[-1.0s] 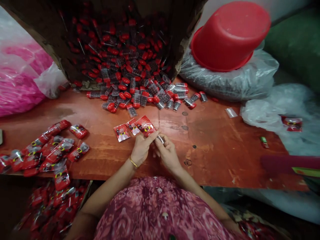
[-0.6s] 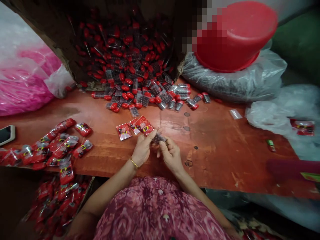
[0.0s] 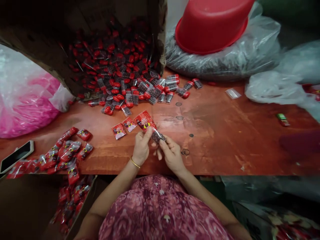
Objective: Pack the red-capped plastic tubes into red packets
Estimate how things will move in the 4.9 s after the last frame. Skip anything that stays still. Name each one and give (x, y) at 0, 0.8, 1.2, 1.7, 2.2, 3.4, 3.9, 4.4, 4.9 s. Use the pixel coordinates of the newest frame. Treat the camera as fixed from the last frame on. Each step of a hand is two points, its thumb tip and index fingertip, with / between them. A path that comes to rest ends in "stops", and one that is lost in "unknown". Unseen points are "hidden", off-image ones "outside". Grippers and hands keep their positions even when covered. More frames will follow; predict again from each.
red printed packet: (146, 122) (149, 134) (155, 137) (146, 132) hidden (86, 143) stops
red-capped plastic tube: (157, 136) (157, 146) (163, 148) (149, 135) hidden hidden hidden hidden hidden
right hand: (160, 141)/(155, 138) (165, 154)/(160, 158) (163, 154)/(159, 150) (149, 141)/(158, 144) (100, 124)/(99, 112) (140, 122)/(137, 116) (131, 120)/(132, 120) (135, 130)/(138, 138) (150, 130)/(153, 125)

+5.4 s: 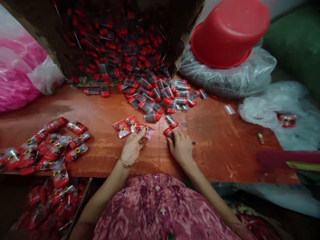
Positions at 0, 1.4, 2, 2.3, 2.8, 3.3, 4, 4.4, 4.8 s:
red printed packet: (146, 131) (150, 133) (145, 124) (147, 125) (138, 127) (62, 124) stops
red-capped plastic tube: (170, 134) (159, 142) (154, 133) (154, 133) (142, 132) hidden hidden hidden hidden
red printed packet: hidden hidden hidden hidden hidden (134, 123) (134, 123) (136, 122) (149, 123)
red-capped plastic tube: (172, 121) (172, 121) (172, 121) (172, 121) (172, 121) (169, 127) (172, 124) (166, 125) (164, 121)
left hand: (148, 128)/(145, 132) (156, 132)/(154, 133) (153, 128)/(150, 126) (154, 129)/(152, 128) (140, 126)/(142, 129) (128, 122)/(126, 119) (137, 124)/(137, 123) (139, 121)/(140, 119) (145, 126)/(145, 127)
right hand: (169, 138)/(172, 131) (164, 140)/(157, 143) (158, 132)/(156, 132) (159, 132)/(159, 133) (149, 131)/(155, 130) (174, 131)/(166, 126) (172, 130)/(176, 125) (156, 127)/(158, 125) (153, 123)/(156, 121)

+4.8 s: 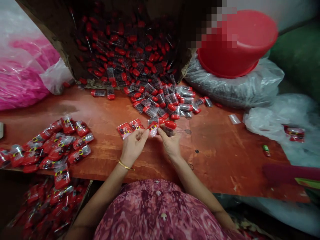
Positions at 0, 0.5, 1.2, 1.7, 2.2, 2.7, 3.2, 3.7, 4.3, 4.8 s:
red printed packet: (154, 128) (150, 128) (148, 130) (149, 129) (150, 132) (147, 132) (151, 134) (147, 132) (140, 127) (134, 128)
red-capped plastic tube: (169, 127) (167, 131) (164, 138) (162, 143) (160, 148) (162, 145) (161, 147) (159, 140) (153, 137) (144, 137)
left hand: (149, 130)/(149, 132) (154, 130)/(151, 136) (152, 128)/(151, 131) (150, 127)/(149, 132) (152, 128)/(147, 139) (149, 129)/(147, 137) (152, 133)/(150, 140) (157, 135)/(155, 135) (152, 132)/(151, 130) (143, 132)/(147, 132)
right hand: (157, 129)/(160, 126) (160, 132)/(159, 134) (160, 143)/(164, 132) (158, 148)/(161, 138) (157, 154)/(157, 143) (158, 151)/(159, 141) (157, 153)/(158, 142) (154, 144)/(157, 134) (154, 140)/(155, 130) (150, 140)/(152, 141)

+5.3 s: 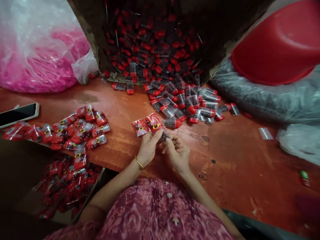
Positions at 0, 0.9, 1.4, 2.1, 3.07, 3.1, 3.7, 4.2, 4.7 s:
red printed packet: (154, 123) (150, 127) (92, 130) stops
red-capped plastic tube: (163, 135) (155, 134) hidden hidden hidden hidden hidden hidden hidden
red printed packet: hidden hidden (152, 125) (154, 122) (161, 138) (160, 136) (164, 133) (165, 133) (163, 131)
red-capped plastic tube: (173, 123) (173, 123) (177, 126) hidden (179, 132) (179, 133) (178, 150) (175, 145) (170, 136)
left hand: (164, 130)/(166, 132) (160, 129)/(162, 134) (108, 117)/(119, 115) (158, 127)/(158, 125) (165, 135)/(161, 139) (164, 134)/(160, 138) (168, 132)/(164, 135) (175, 138)/(169, 134) (174, 139)/(170, 138)
right hand: (166, 138)/(167, 140) (159, 134)/(162, 140) (169, 132)/(172, 132) (171, 135)/(170, 132) (175, 138)/(172, 139) (176, 137)/(176, 136) (186, 151)/(177, 150) (181, 145)/(173, 146) (174, 139)/(173, 141)

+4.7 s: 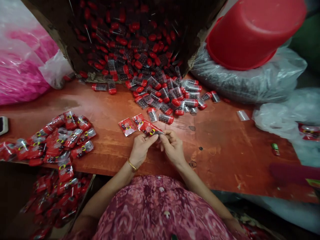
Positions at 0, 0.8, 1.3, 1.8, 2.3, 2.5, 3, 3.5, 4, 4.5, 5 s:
red printed packet: (149, 129) (101, 126) stops
red printed packet: hidden (140, 122) (143, 124) (154, 132) (147, 130) (147, 129) (151, 126) (156, 128) (156, 132) (153, 130) (148, 126)
red-capped plastic tube: (166, 119) (166, 132) (169, 131) (171, 131) (171, 131) (168, 134) (171, 137) (168, 143) (166, 142) (166, 138) (160, 135)
left hand: (159, 135)/(156, 134) (144, 125)/(142, 120) (144, 124)/(145, 121) (150, 132)/(150, 137) (150, 130)/(147, 131) (149, 128)/(146, 130) (153, 125)/(151, 129) (158, 129)/(157, 135) (158, 129)/(156, 135) (164, 135)/(160, 134) (159, 132)/(158, 133)
right hand: (159, 134)/(160, 136) (173, 137)/(166, 128) (159, 134)/(157, 130) (156, 130)/(154, 137) (156, 130)/(155, 133) (162, 134)/(165, 132) (171, 140)/(171, 138) (168, 144)/(167, 142) (167, 142)/(166, 141) (166, 139)/(166, 136) (160, 136)/(159, 135)

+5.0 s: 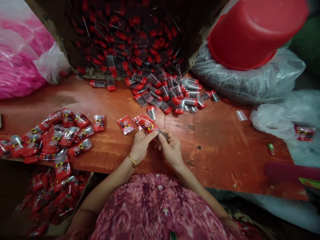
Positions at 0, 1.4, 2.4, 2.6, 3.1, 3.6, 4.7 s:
red printed packet: (148, 125) (90, 127) stops
red printed packet: hidden (142, 121) (145, 131) (142, 126) (150, 131) (149, 129) (148, 126)
red-capped plastic tube: (151, 113) (162, 125) (164, 125) (163, 125) (162, 143) (157, 141) (154, 134)
left hand: (159, 131)/(157, 132) (143, 125)/(144, 123) (147, 131)/(146, 134) (143, 125)/(141, 128) (150, 128)/(150, 130) (155, 132)/(151, 129) (156, 129)/(158, 134)
right hand: (159, 135)/(158, 134) (158, 131)/(157, 125) (153, 133)/(150, 138) (159, 130)/(163, 122) (167, 143)/(161, 142) (163, 138)/(159, 137) (160, 135)/(160, 133)

